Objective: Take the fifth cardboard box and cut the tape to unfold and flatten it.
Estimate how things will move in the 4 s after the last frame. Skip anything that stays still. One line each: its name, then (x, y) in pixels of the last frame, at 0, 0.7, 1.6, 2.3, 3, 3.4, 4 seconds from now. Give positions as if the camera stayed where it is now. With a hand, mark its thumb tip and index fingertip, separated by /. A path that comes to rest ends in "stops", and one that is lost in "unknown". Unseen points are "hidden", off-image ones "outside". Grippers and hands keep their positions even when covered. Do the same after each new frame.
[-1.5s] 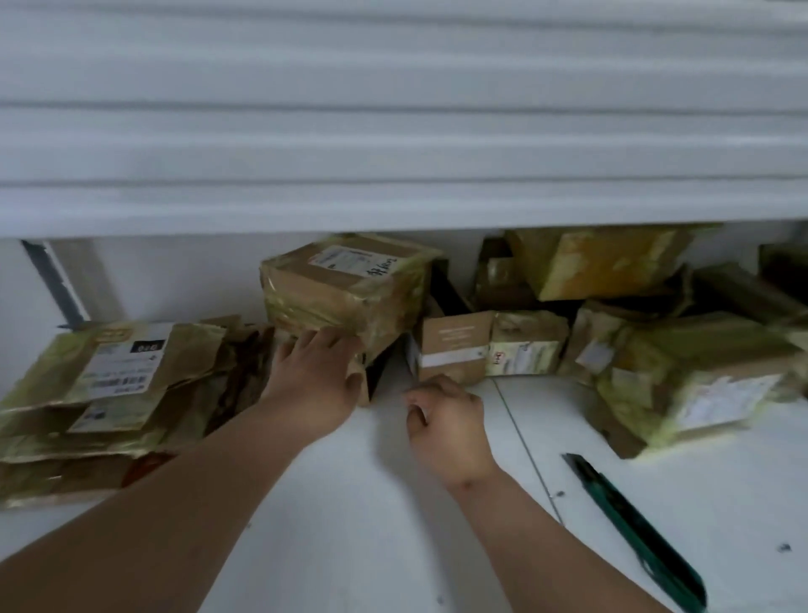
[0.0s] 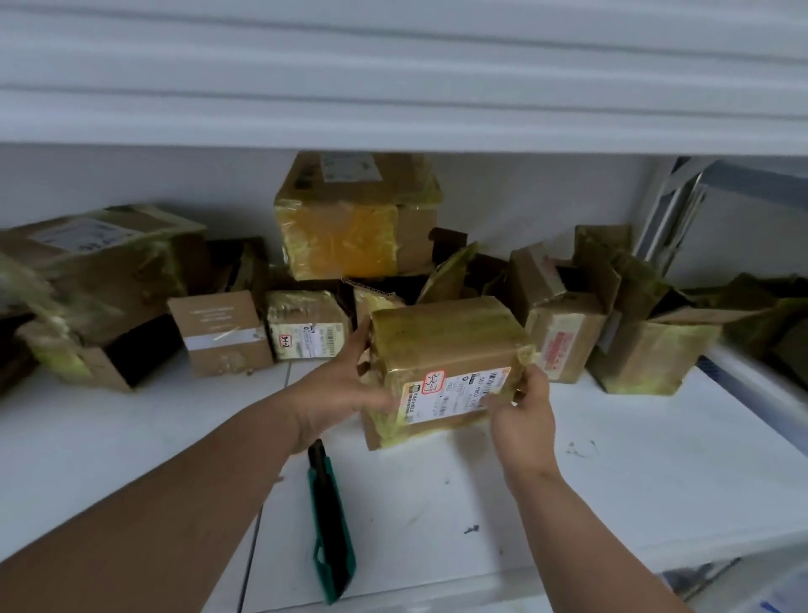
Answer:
small yellow-taped cardboard box: (444, 367) (169, 410) (78, 515) (191, 425) (226, 423) (210, 426) (211, 424)
green utility knife: (330, 521) (330, 521) (329, 510) (370, 456) (338, 420) (325, 416) (329, 415)
left hand: (401, 408)/(380, 315) (185, 453)/(157, 312) (148, 505)/(187, 346) (218, 469)/(206, 320) (242, 426)/(242, 342) (244, 396)/(245, 352) (242, 373)/(257, 357)
right hand: (491, 397)/(504, 365) (300, 418)/(320, 384) (317, 492)/(338, 478) (364, 448)/(375, 424) (334, 420)/(324, 392) (326, 419)/(316, 384) (332, 418)/(318, 386)

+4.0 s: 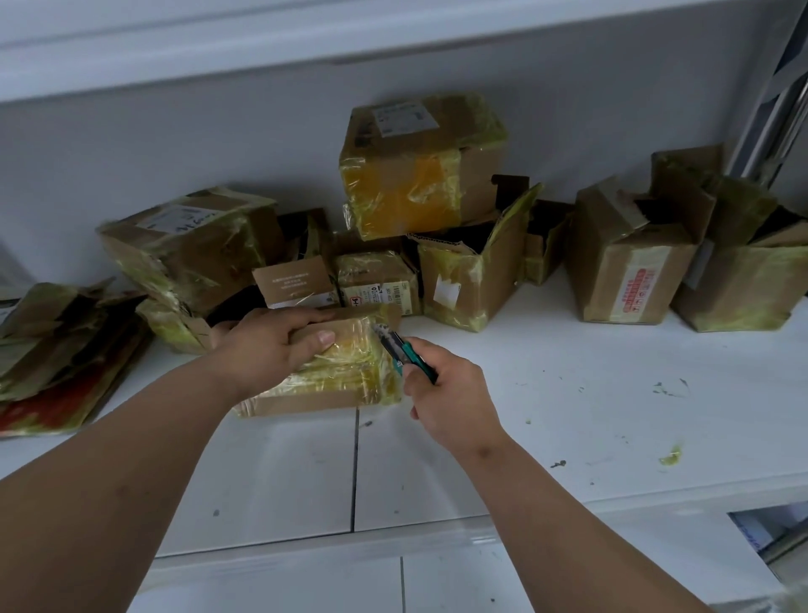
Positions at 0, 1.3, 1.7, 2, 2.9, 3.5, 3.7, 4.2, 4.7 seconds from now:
green utility knife: (412, 360) (407, 361) (410, 350) (413, 365) (412, 370) (410, 350) (406, 358) (411, 395) (425, 419)
left hand: (332, 324)/(340, 312) (341, 295)/(339, 317) (361, 306)/(345, 317) (365, 305)/(348, 314) (335, 312)/(336, 302) (327, 321)/(324, 316) (328, 322)/(326, 314) (331, 334)/(332, 321) (329, 333)/(324, 332)
right hand: (414, 364)/(397, 335) (400, 366)/(399, 341) (407, 352)/(408, 329) (407, 368)/(411, 341) (410, 376)/(406, 351) (407, 359)/(393, 333) (403, 369)/(391, 346) (421, 405)/(413, 400) (440, 429)/(436, 430)

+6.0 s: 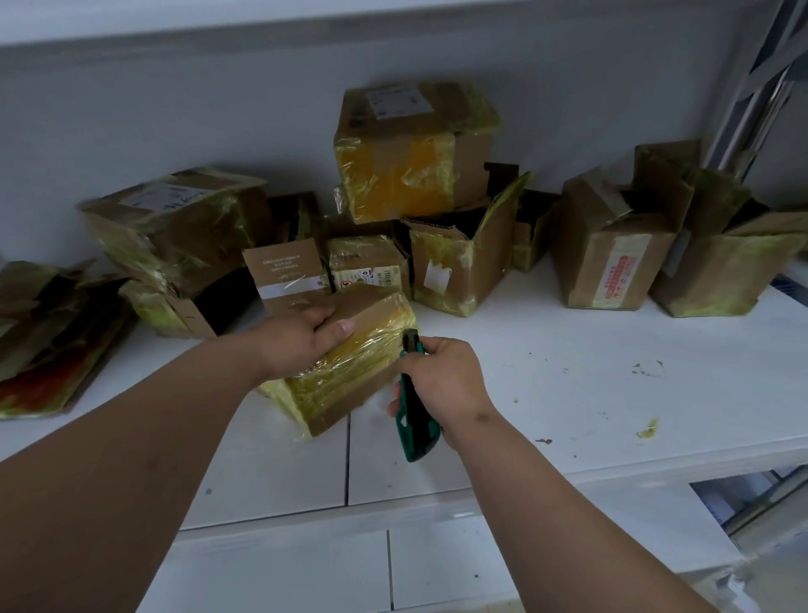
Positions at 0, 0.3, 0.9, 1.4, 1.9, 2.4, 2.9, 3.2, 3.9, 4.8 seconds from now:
small yellow-taped cardboard box: (338, 356) (338, 356) (328, 351) (334, 351) (336, 349) (358, 345) (361, 345) (362, 342) (382, 346) (374, 343)
green utility knife: (415, 402) (398, 414) (392, 424) (379, 458) (398, 482) (455, 464) (442, 410) (433, 402) (457, 418) (495, 471)
left hand: (354, 320)/(335, 302) (354, 318)/(336, 301) (316, 385)/(333, 322) (326, 367)/(335, 317) (336, 361)/(341, 311) (377, 358)/(370, 309) (384, 346)/(380, 305) (380, 339)/(377, 300) (410, 346)/(405, 314) (393, 342)/(382, 312)
right hand: (410, 368)/(402, 365) (398, 375)/(388, 372) (378, 382)/(372, 363) (361, 412)/(353, 400) (374, 433)/(360, 392) (433, 416)/(421, 366) (444, 405)/(425, 361) (436, 396)/(418, 352) (467, 426)/(445, 376) (487, 434)/(457, 408)

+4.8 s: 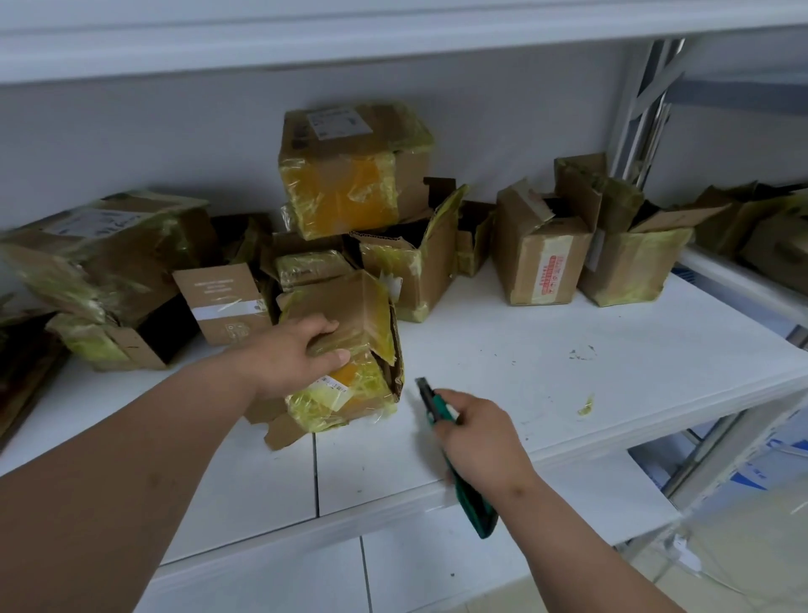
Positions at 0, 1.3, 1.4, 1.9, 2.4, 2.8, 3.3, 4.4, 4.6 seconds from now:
small yellow-taped cardboard box: (333, 354) (320, 368) (322, 368) (314, 364) (301, 340) (309, 342) (298, 344) (279, 445) (274, 458)
green utility knife: (456, 458) (466, 418) stops
left hand: (351, 350)/(339, 323) (304, 371)/(292, 321) (313, 386)/(300, 332) (282, 332)/(271, 349) (260, 308)/(211, 304) (275, 347)/(213, 290) (205, 313)/(241, 296) (228, 485)/(221, 497) (196, 410)/(157, 382)
right hand: (447, 427)/(418, 407) (386, 360)/(387, 355) (383, 361)/(389, 353) (339, 368)/(387, 324) (379, 330)/(369, 333) (384, 327)/(370, 332) (375, 347)/(375, 330) (349, 371)/(350, 382) (356, 387)/(350, 386)

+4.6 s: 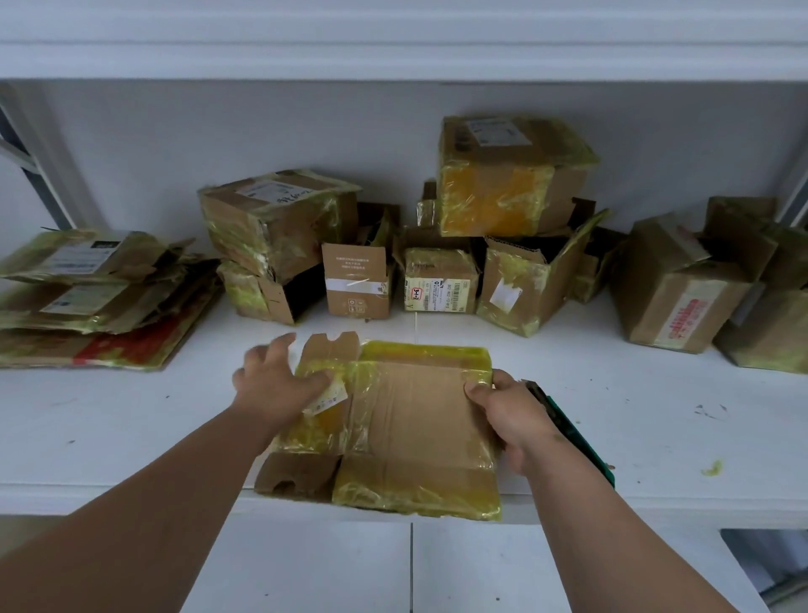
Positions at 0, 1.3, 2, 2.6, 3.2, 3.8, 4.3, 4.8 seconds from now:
small yellow-taped cardboard box: (385, 427) (394, 416) (393, 413) (392, 413) (393, 415) (394, 415) (401, 417) (399, 401)
left hand: (331, 366)/(301, 335) (390, 421)/(372, 362) (397, 408)/(383, 367) (393, 407)/(390, 368) (393, 420)/(393, 383) (398, 437)/(389, 387) (390, 435)/(375, 381) (316, 393)/(322, 365)
right hand: (468, 383)/(462, 381) (436, 388)/(443, 358) (407, 403)/(425, 369) (407, 404)/(422, 368) (395, 426)/(403, 386) (435, 421)/(451, 380) (473, 397)/(483, 377) (467, 393)/(472, 369)

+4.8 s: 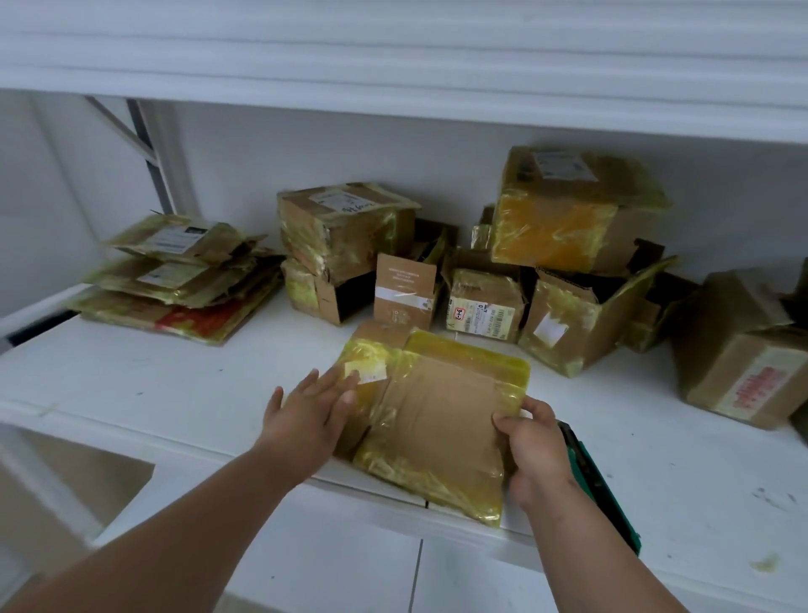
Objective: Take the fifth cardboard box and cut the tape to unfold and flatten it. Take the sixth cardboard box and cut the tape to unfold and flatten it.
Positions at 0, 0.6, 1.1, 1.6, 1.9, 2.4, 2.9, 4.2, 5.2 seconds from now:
small yellow-taped cardboard box: (423, 415) (237, 356) (107, 328) (122, 251) (148, 237) (137, 179) (154, 250) (152, 232) (152, 232)
left hand: (346, 391)/(357, 366) (165, 344)/(128, 330) (65, 339)/(49, 273) (63, 280)/(59, 221) (92, 263)/(96, 211) (99, 206)/(102, 162) (157, 275)/(155, 271) (204, 237)/(223, 234) (277, 183)/(280, 191)
right hand: (493, 420)/(502, 398) (333, 398)/(357, 378) (250, 353)/(253, 349) (230, 306)/(236, 286) (245, 287)/(257, 276) (208, 225)/(210, 205) (181, 279)/(217, 284) (270, 264)/(270, 260) (321, 240)/(346, 222)

